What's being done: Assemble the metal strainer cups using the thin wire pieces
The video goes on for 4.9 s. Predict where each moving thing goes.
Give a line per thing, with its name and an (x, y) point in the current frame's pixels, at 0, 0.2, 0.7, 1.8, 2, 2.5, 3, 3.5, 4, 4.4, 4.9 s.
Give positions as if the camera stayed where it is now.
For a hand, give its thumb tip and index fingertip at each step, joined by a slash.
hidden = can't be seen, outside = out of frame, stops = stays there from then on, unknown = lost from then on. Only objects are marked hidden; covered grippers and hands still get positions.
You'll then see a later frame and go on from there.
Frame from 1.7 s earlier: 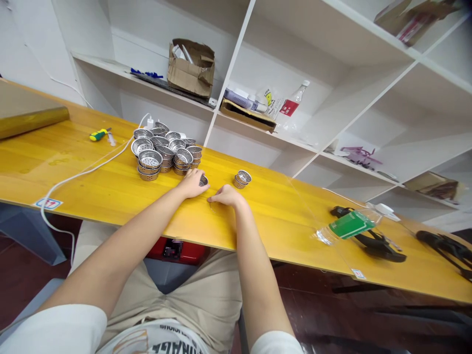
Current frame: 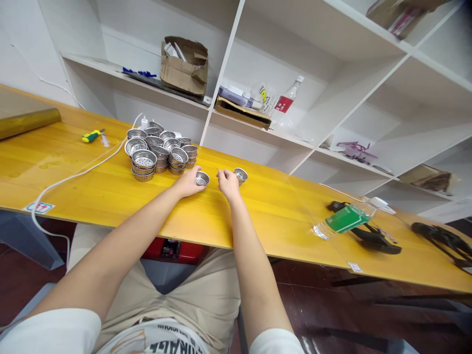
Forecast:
perforated metal strainer cup: (202, 179) (204, 178) (204, 180) (206, 182) (206, 183) (206, 184) (208, 185) (209, 186) (209, 184) (208, 178) (248, 163)
thin curved metal wire: (218, 174) (219, 169) (218, 173) (215, 181) (215, 182) (214, 183) hidden hidden hidden (209, 178) (248, 164)
left hand: (205, 187)/(202, 170) (207, 187)/(205, 169) (209, 187)/(206, 170) (211, 192)/(208, 174) (211, 193)/(209, 175) (210, 194)/(210, 175) (212, 197)/(213, 181) (212, 196)/(213, 181) (212, 195)/(212, 180) (215, 188)/(210, 171) (212, 188)/(210, 176)
right hand: (219, 171)/(217, 177) (219, 164)/(220, 176) (219, 166)/(220, 176) (215, 168)/(219, 177) (216, 170)/(218, 178) (215, 172)/(218, 179) (210, 177)/(217, 184) (210, 176)/(218, 184) (210, 174)/(216, 183) (209, 174)/(218, 177) (249, 164)/(255, 168)

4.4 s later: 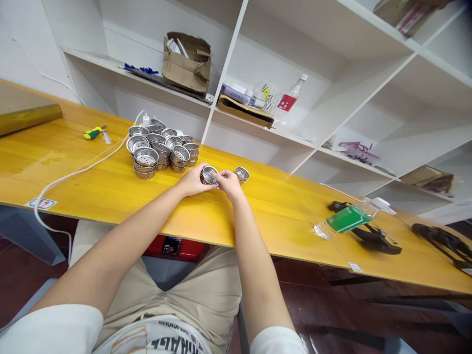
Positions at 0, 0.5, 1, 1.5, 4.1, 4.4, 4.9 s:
perforated metal strainer cup: (209, 176) (249, 162) (244, 170) (253, 169) (281, 170) stops
short stack of metal strainer cups: (241, 176) (241, 176) (241, 176) (249, 173) (276, 174) stops
thin curved metal wire: (210, 176) (249, 162) hidden hidden hidden hidden hidden
perforated metal strainer cup: (181, 154) (181, 154) (181, 154) (181, 154) (188, 162) (200, 168) (200, 169)
perforated metal strainer cup: hidden hidden hidden hidden (187, 169) (200, 173) (199, 176)
left hand: (217, 186)/(211, 170) (213, 186)/(211, 174) (211, 187)/(211, 178) (210, 188)/(211, 183) (213, 217)/(209, 217) (191, 175)/(197, 165) (137, 258)/(153, 261)
right hand: (210, 172)/(219, 175) (250, 163)/(256, 166) (257, 168)/(256, 171) (233, 174)/(236, 174) (179, 175)/(188, 169) (191, 180)/(202, 172) (192, 179)/(201, 169)

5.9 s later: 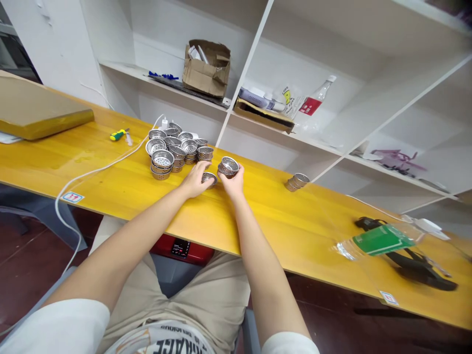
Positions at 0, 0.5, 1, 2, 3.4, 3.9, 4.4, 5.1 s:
perforated metal strainer cup: (209, 179) (209, 179) (205, 176) (208, 172) (209, 174) (213, 191) stops
perforated metal strainer cup: (229, 166) (227, 174) (225, 175) hidden (223, 179) (223, 179) (221, 179) (224, 167)
perforated metal strainer cup: (225, 171) (224, 178) (222, 180) hidden hidden (203, 174) stops
left hand: (212, 180)/(212, 165) (210, 186)/(209, 171) (208, 183)/(207, 171) (209, 177)/(213, 160) (215, 183)/(212, 164) (215, 201)/(219, 184) (202, 175)/(205, 180) (205, 176)/(209, 169)
right hand: (219, 173)/(231, 165) (217, 180)/(229, 173) (218, 176)/(230, 168) (215, 168)/(215, 174) (238, 169)/(233, 175) (229, 191)/(228, 195) (227, 182)/(227, 184) (220, 173)/(220, 177)

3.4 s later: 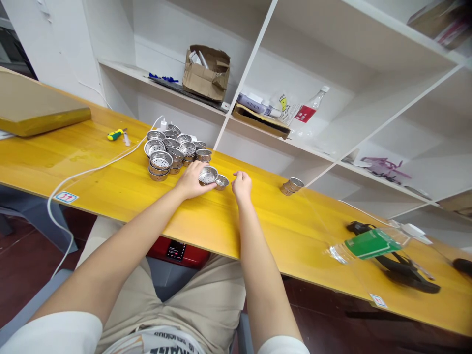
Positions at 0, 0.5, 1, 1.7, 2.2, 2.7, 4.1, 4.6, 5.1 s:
perforated metal strainer cup: (208, 176) (211, 194) (213, 198) stops
perforated metal strainer cup: (222, 182) (222, 182) (220, 182) (222, 170) (211, 173) (211, 180) (216, 186) stops
left hand: (214, 185)/(211, 167) (213, 203)/(217, 187) (200, 177)/(203, 182) (203, 179)/(207, 171) (209, 181)/(212, 163) (209, 184)/(218, 166) (216, 195)/(213, 186) (215, 197)/(220, 182) (218, 194)/(219, 184)
right hand: (235, 172)/(231, 177) (227, 193)/(225, 197) (225, 185)/(225, 186) (218, 176)/(218, 180) (208, 177)/(211, 182) (212, 168)/(218, 186) unknown

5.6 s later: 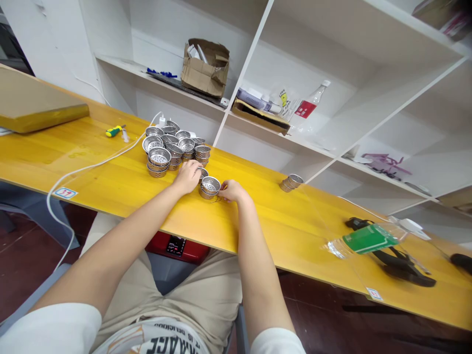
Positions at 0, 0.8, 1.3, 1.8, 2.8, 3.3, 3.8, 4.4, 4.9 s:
perforated metal strainer cup: (209, 195) (209, 195) (209, 195) (209, 195) (209, 195) (204, 185) stops
perforated metal strainer cup: (210, 186) (210, 186) (210, 186) (210, 186) (210, 186) (206, 180) stops
perforated metal strainer cup: (202, 174) (199, 169) (209, 168) (211, 172) (215, 179) (207, 173) stops
left hand: (200, 169)/(204, 167) (201, 176)/(199, 159) (208, 177)/(213, 157) (210, 179)/(216, 159) (219, 188)/(219, 169) (210, 181)/(210, 163) (211, 179)/(210, 162) (211, 177)/(210, 163) (200, 163)/(201, 162)
right hand: (218, 194)/(220, 192) (225, 173)/(223, 174) (207, 167)/(206, 172) (212, 163)/(216, 181) (235, 170)/(231, 172) (228, 176)/(224, 178) (227, 182)/(224, 184) (221, 188)/(221, 189) (221, 189)/(223, 193)

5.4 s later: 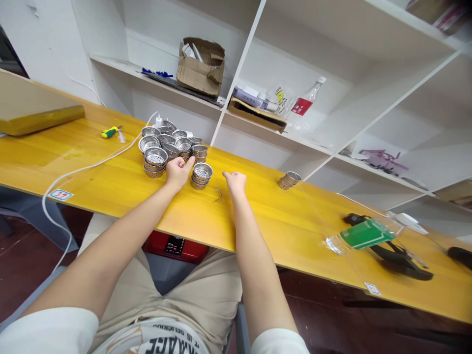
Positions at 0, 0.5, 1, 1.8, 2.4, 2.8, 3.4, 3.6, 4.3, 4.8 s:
left hand: (193, 158)/(180, 169) (193, 163)/(194, 167) (198, 173)/(203, 169) (208, 182)/(207, 168) (207, 183)/(207, 169) (210, 186)/(207, 168) stops
right hand: (225, 173)/(228, 177) (201, 175)/(204, 166) (200, 176)/(203, 174) (201, 175)/(205, 173) (201, 174)/(206, 177) (202, 176)/(208, 174) (203, 176)/(201, 168) (203, 176)/(201, 168) (200, 179)/(203, 165) (202, 178)/(207, 162)

